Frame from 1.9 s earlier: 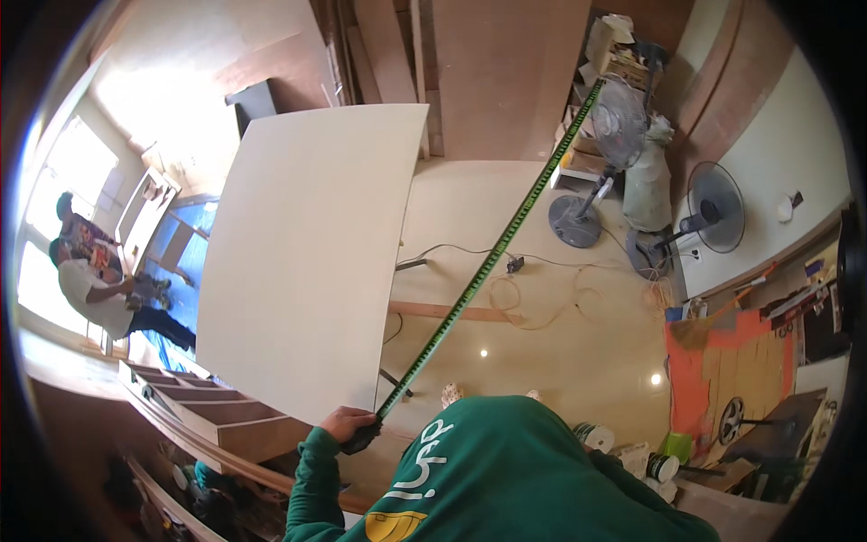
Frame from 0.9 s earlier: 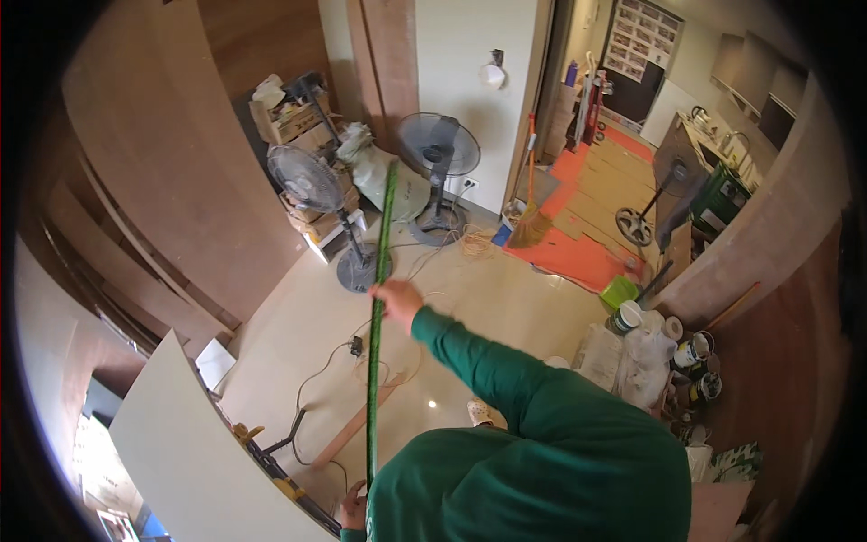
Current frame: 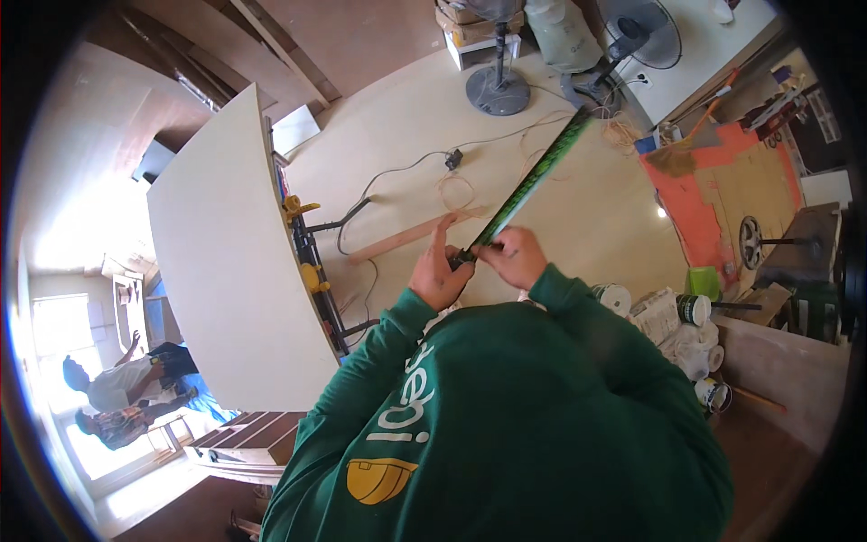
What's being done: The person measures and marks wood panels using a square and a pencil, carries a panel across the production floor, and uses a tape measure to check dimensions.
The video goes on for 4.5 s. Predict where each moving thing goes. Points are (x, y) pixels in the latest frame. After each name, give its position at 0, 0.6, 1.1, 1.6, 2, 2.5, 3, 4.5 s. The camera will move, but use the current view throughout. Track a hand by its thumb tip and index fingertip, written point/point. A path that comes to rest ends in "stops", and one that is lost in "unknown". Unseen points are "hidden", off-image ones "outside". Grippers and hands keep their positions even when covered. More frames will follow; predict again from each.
tape measure with green blade: (458, 260) (418, 286) (398, 300) (400, 304) (519, 206) (554, 261) (552, 247) (566, 250)
left hand: (470, 265)/(449, 212) (417, 329)/(407, 317) (411, 299)/(406, 298) (407, 288)/(407, 292) (509, 170)/(512, 171) (532, 263)/(526, 261) (530, 241)/(526, 240) (542, 237)/(540, 237)
right hand: (479, 249)/(482, 242) (559, 375)/(564, 375) (569, 442)/(563, 443) (578, 377)/(587, 366) (513, 213)/(512, 197) (560, 248)/(550, 255) (549, 232)/(545, 251) (562, 240)/(555, 250)

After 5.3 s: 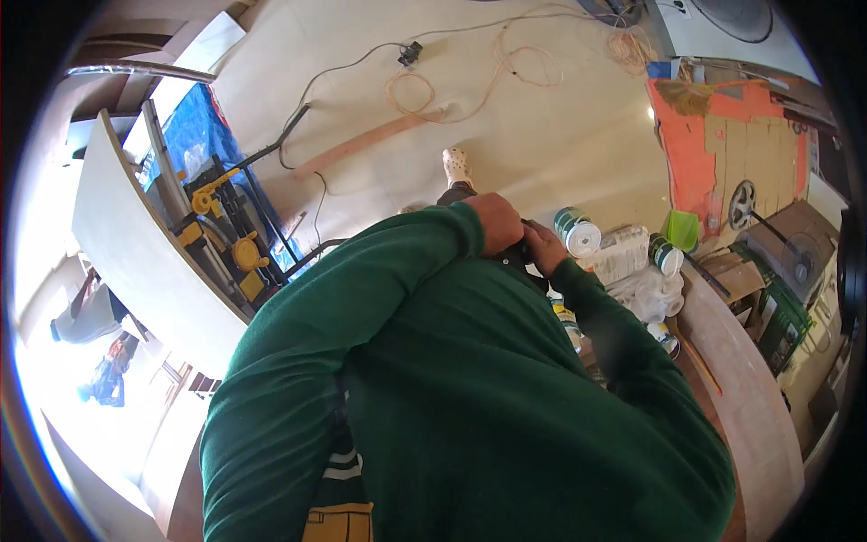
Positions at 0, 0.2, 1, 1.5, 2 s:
white laminated plywood panel: (142, 251) (142, 251) (138, 302) (146, 297) (54, 268)
left hand: (502, 245)/(500, 237) (521, 233)/(513, 220) (258, 377)/(271, 383) (257, 373)/(274, 361) (208, 374)/(208, 352)
right hand: (522, 229)/(512, 226) (534, 226)/(522, 222) (74, 156)/(81, 141) (97, 137)/(118, 106) unknown

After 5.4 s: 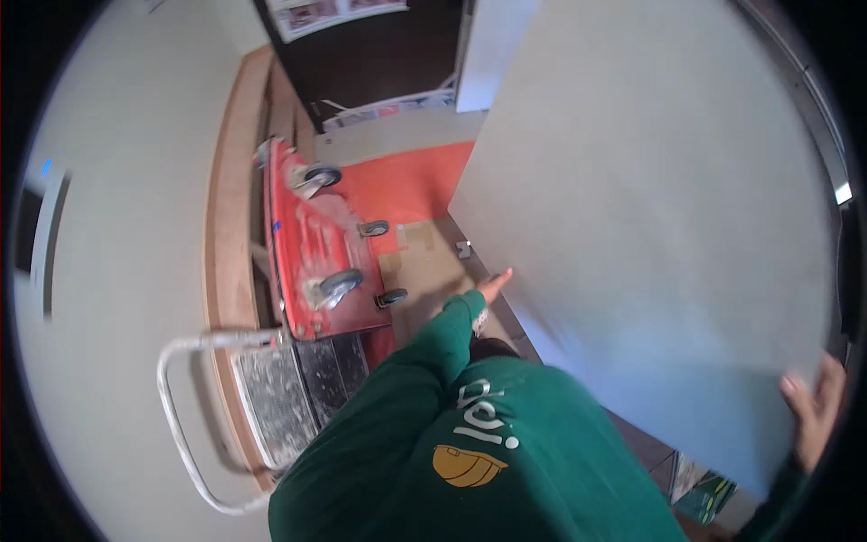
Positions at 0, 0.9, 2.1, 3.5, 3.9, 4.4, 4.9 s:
white laminated plywood panel: (650, 230) (556, 88) (572, 94) (563, 96) (562, 99) (559, 106) (563, 99)
left hand: (509, 260)/(499, 272) (540, 62)/(538, 67) (622, 99)/(619, 110) (613, 102)/(613, 113) (598, 109)/(598, 111) (603, 103)/(599, 109) (628, 105)/(622, 119)
right hand: (796, 389)/(807, 367) (595, 129)/(609, 133) (541, 96)/(539, 103) (544, 98)/(539, 110) (536, 100)/(539, 112) (495, 113)/(497, 125) (496, 100)/(496, 109)

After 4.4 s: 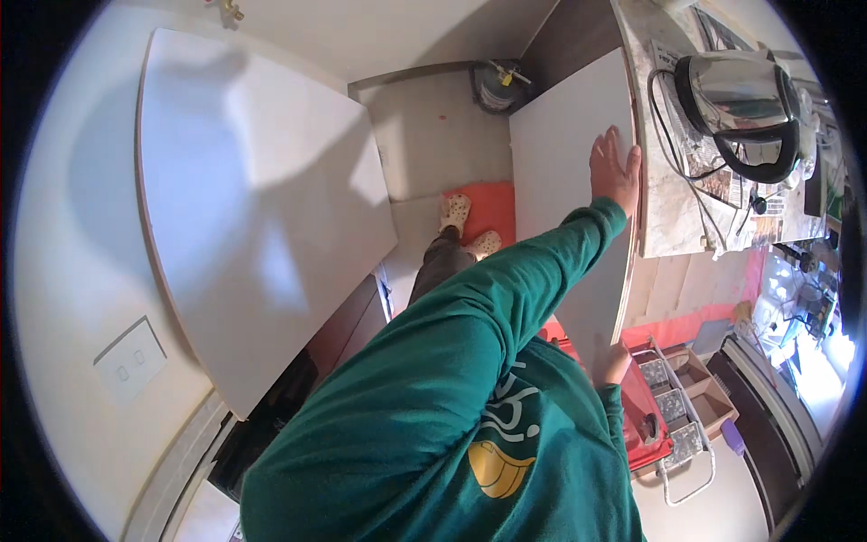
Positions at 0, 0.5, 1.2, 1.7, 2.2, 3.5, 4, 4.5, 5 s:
white laminated plywood panel: (572, 196) (583, 201) (580, 190) (556, 181) (584, 172) (591, 132) (594, 137) (602, 147) (596, 149)
left hand: (636, 149)/(606, 127) (617, 58)/(600, 62) (555, 33)/(570, 62) (511, 10)/(529, 48) (541, 12)/(556, 45) outside (597, 8)/outside outside (605, 5)/outside
right hand: (599, 335)/(612, 334) (594, 343)/(602, 342) (591, 335)/(602, 324) (556, 358)/(572, 327) (585, 357)/(600, 332) (601, 258)/(613, 267) (604, 274)/(621, 275) (602, 293)/(613, 299) (605, 292)/(616, 295)

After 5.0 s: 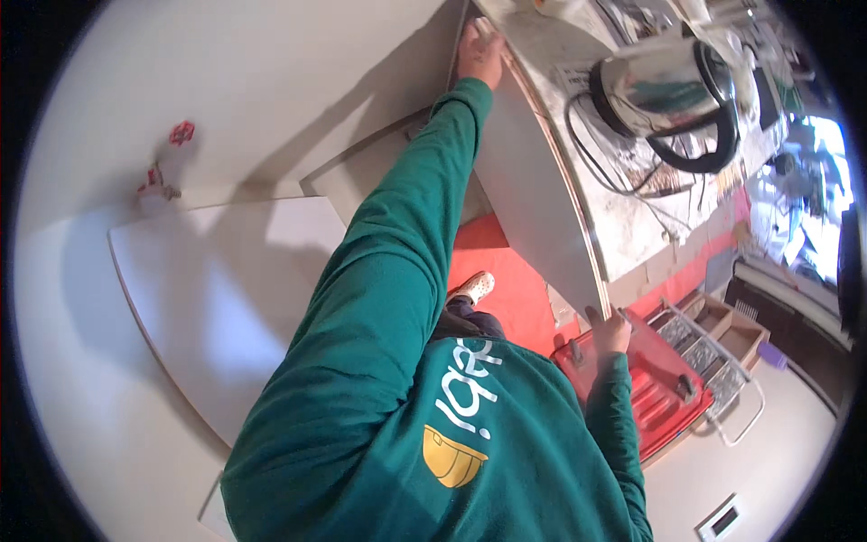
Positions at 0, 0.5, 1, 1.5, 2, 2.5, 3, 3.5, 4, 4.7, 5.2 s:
white laminated plywood panel: (535, 190) (520, 180) (517, 173) (528, 170) (524, 156) (522, 158) (518, 149) (522, 164) (515, 160) (547, 205) (493, 151)
left hand: (492, 34)/(472, 22) (493, 39)/(465, 29) (492, 37)/(468, 30) (480, 9)/(479, 22) (495, 20)/(455, 11) (479, 23)/(446, 23) (474, 17)/(446, 15) (500, 59)/(470, 50) (496, 63)/(464, 53) (527, 107)/(492, 89) (492, 77)/(476, 65)
right hand: (590, 307)/(602, 302) (595, 305)/(607, 302) (593, 307)/(604, 303) (585, 310)/(597, 305) (581, 298)/(597, 296) (588, 309)/(595, 310) (583, 294)/(594, 294) (582, 288)/(594, 288) (576, 293)/(589, 294) (581, 288)/(597, 286) (555, 368)/(567, 352)

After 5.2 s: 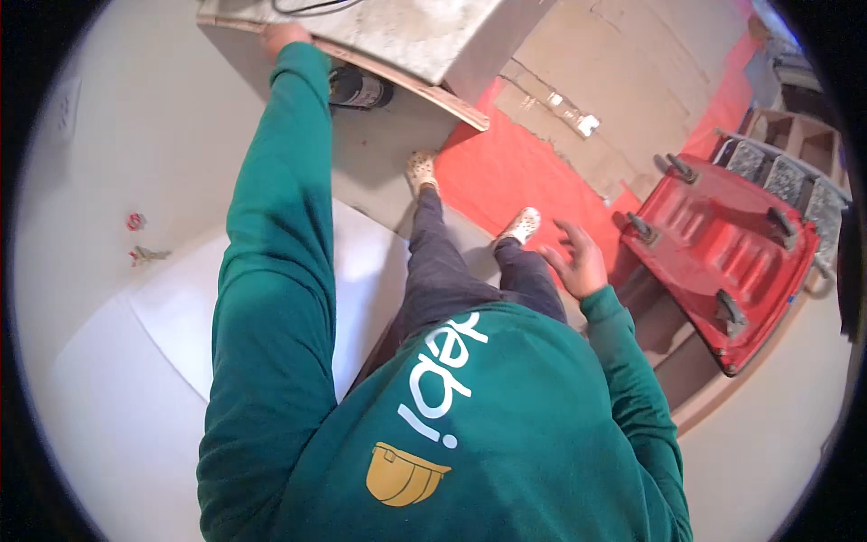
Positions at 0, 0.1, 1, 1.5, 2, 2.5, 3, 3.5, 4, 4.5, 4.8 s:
white laminated plywood panel: (352, 68) (353, 84) (360, 134) (388, 134) (370, 110) (344, 69) (328, 65) (309, 71) (332, 59) (338, 76) (364, 123)
left hand: (283, 27)/(274, 29) (263, 40)/(263, 43) (243, 39)/(246, 36) (245, 41)/(249, 38) (235, 47)/(245, 49) (263, 36)/(266, 40) (285, 23)/(279, 32) (287, 19)/(277, 32) (281, 21)/(279, 32) (254, 29)/(259, 48) (236, 35)/(252, 41)
right hand: (542, 250)/(560, 222) (565, 278)/(576, 262) (530, 131)/(506, 155) (492, 100)/(469, 116) (549, 213)/(549, 216) (576, 233)/(580, 232) (535, 224)/(545, 205) (574, 255)/(589, 240) (572, 259)/(578, 239) (747, 224)/(774, 158) (655, 228)/(652, 216)

